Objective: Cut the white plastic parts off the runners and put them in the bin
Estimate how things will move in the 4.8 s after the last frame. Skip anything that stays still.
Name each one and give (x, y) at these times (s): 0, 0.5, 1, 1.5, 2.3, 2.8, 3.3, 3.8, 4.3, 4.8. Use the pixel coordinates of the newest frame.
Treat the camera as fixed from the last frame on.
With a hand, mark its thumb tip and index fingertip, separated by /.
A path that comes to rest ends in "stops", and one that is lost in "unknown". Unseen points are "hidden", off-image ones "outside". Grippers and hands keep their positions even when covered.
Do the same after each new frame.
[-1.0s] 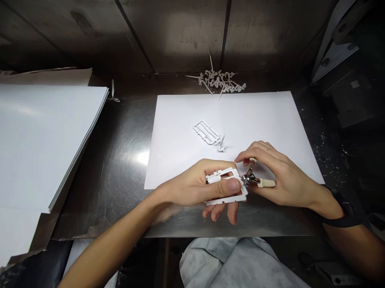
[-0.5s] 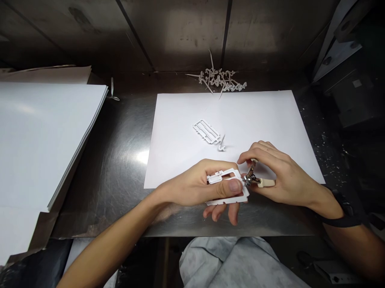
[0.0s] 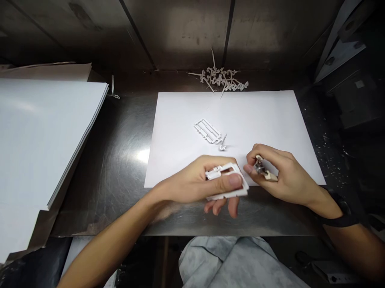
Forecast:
side cutters with cream handles: (263, 169) (239, 136) (242, 136) (223, 141) (273, 128) (271, 131) (263, 135) (273, 134) (273, 137) (302, 121)
white plastic frame: (227, 182) (185, 121) (193, 123) (190, 123) (227, 169) (223, 168) (222, 162) (214, 153) (215, 158) (212, 153)
white plastic frame: (208, 132) (208, 132) (208, 132) (204, 130) (266, 172) (259, 172) (249, 170) (239, 158) (236, 159) (228, 159)
S-shaped white plastic runner: (223, 145) (223, 145) (223, 145) (215, 146) (259, 136) (256, 133) (246, 131) (240, 123) (242, 127) (235, 128)
left hand: (247, 175)/(239, 191) (196, 118)/(201, 117) (194, 128)/(201, 118) (192, 123)/(196, 119) (247, 163)/(264, 162) (243, 158)/(256, 159) (252, 164)/(253, 170) (245, 155)/(254, 146) (224, 138)/(243, 149) (237, 148)/(238, 151)
right hand: (249, 168)/(253, 169) (224, 141)/(223, 136) (226, 142)/(225, 136) (212, 146)/(213, 144) (254, 131)/(258, 137) (253, 133)/(254, 137) (247, 141)/(246, 141) (253, 142)/(251, 154) (248, 146)/(249, 155) (284, 117)/(296, 145)

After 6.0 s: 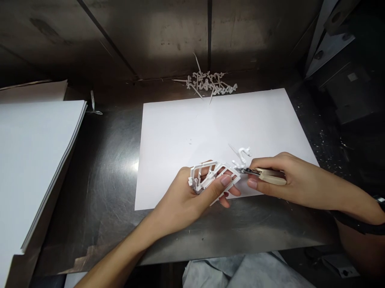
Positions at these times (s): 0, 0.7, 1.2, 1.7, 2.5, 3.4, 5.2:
side cutters with cream handles: (260, 174) (257, 177) (258, 182) (257, 180) (257, 165) (274, 139) hidden
white plastic frame: (202, 176) (205, 177) (205, 182) (205, 179) (209, 172) (211, 176) (192, 176)
white plastic frame: (223, 181) (217, 179) (217, 181) (216, 177) (224, 185) (239, 174) hidden
S-shaped white plastic runner: (243, 157) (245, 162) (249, 169) (247, 167) (195, 101) stops
left hand: (237, 176)/(240, 193) (230, 181)/(232, 191) (231, 186)/(239, 188) (230, 184)/(235, 189) (237, 177)/(242, 187) (220, 159)/(237, 163) (182, 143)/(218, 165)
right hand: (246, 186)/(260, 191) (245, 180)/(258, 187) (249, 182)/(255, 187) (250, 177)/(267, 187) (232, 176)/(239, 179) (250, 151)/(254, 160) unknown

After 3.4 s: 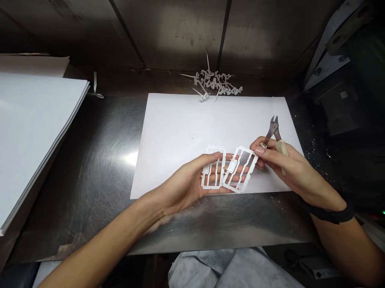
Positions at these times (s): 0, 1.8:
white plastic frame: (213, 169) (196, 167)
left hand: (224, 153)/(239, 159) (187, 135)/(223, 157)

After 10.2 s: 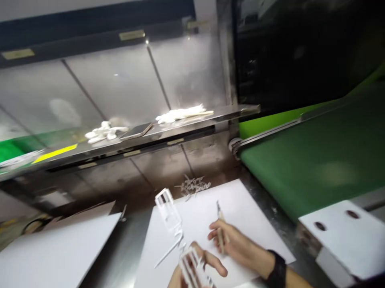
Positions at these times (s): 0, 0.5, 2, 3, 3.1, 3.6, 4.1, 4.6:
side cutters with cream handles: (221, 226) (227, 223) (230, 217) (230, 220) (230, 219) (229, 220) (225, 226) (224, 230)
white plastic frame: (194, 270) (192, 261) (195, 261) (196, 264) (193, 259) (197, 262) (195, 263) (191, 258)
white plastic frame: (168, 209) (200, 201) (196, 203) (201, 206) (194, 203) (196, 211) (196, 208) (190, 206)
S-shaped white plastic runner: (180, 238) (197, 227) (197, 231) (200, 235) (195, 228) (197, 231) (197, 232) (192, 229)
left hand: (206, 275)/(203, 266) (194, 263)/(204, 240) (188, 246)/(210, 248) (187, 242)/(212, 252) (185, 238)/(207, 244) (204, 253)/(205, 253) (181, 238)/(207, 253) (177, 234)/(202, 249)
right hand: (206, 218)/(209, 231) (213, 229)/(222, 239) (219, 227)/(221, 236) (217, 227)/(221, 236) (217, 227)/(221, 236) (217, 228)/(220, 236) (214, 233)/(218, 243) (215, 234)/(214, 233)

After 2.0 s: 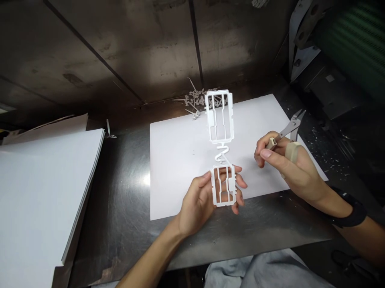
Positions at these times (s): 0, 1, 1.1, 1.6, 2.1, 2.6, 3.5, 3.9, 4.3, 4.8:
side cutters with cream handles: (286, 139) (284, 142) (285, 141) (282, 143) (267, 149) (261, 153) (245, 172) (247, 174) (249, 176) (252, 183)
white plastic frame: (224, 186) (224, 187) (220, 183) (218, 181) (220, 185) (216, 182) (210, 179) (214, 181) (217, 185) (219, 188)
white plastic frame: (220, 117) (225, 122) (214, 118) (212, 130) (215, 125) (208, 121) (234, 122) (248, 127) (255, 134) (257, 141)
S-shaped white plastic runner: (222, 154) (224, 158) (217, 149) (214, 153) (218, 154) (212, 150) (220, 153) (228, 157) (233, 163) (235, 169)
left hand: (212, 170)/(243, 172) (209, 166)/(242, 175) (207, 162)/(236, 167) (229, 175)/(226, 173) (197, 160)/(232, 174) (193, 157)/(228, 171) (228, 174)/(224, 184) (229, 178)/(227, 189) (231, 184)/(229, 192) (235, 191)/(230, 203)
right hand: (259, 150)/(259, 161) (258, 150)/(258, 161) (258, 150)/(258, 161) (255, 151)/(255, 160) (249, 157)/(247, 166) (245, 157)/(242, 156) (241, 177)/(244, 180) (242, 180)/(244, 183) (243, 182)/(249, 188) (244, 192)/(257, 198)

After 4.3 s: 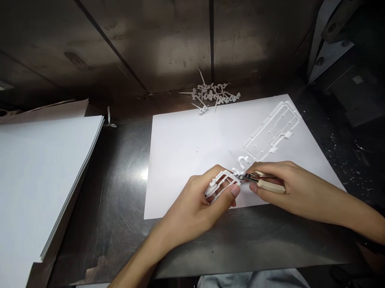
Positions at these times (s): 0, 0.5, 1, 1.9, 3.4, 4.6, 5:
side cutters with cream handles: (258, 180) (261, 187) (261, 191) (265, 156) (270, 154) (264, 161) (269, 160)
white plastic frame: (223, 186) (224, 191) (225, 190) (178, 155) (207, 174) (210, 176) (205, 169)
white plastic frame: (272, 131) (273, 140) (273, 144) (224, 146) (242, 172) (236, 175) (227, 173)
S-shaped white plastic runner: (243, 163) (245, 170) (245, 170) (207, 157) (234, 137) stops
left hand: (240, 188)/(236, 196) (244, 196)/(236, 209) (246, 197)/(235, 210) (203, 150)/(200, 151) (215, 160)/(223, 157) (230, 166)/(233, 161) (229, 167)/(230, 173)
right hand: (251, 185)/(257, 193) (251, 197)/(266, 206) (250, 199)/(268, 210) (252, 164)/(264, 176) (246, 165)/(251, 172) (242, 173)/(248, 176) (251, 164)/(259, 171)

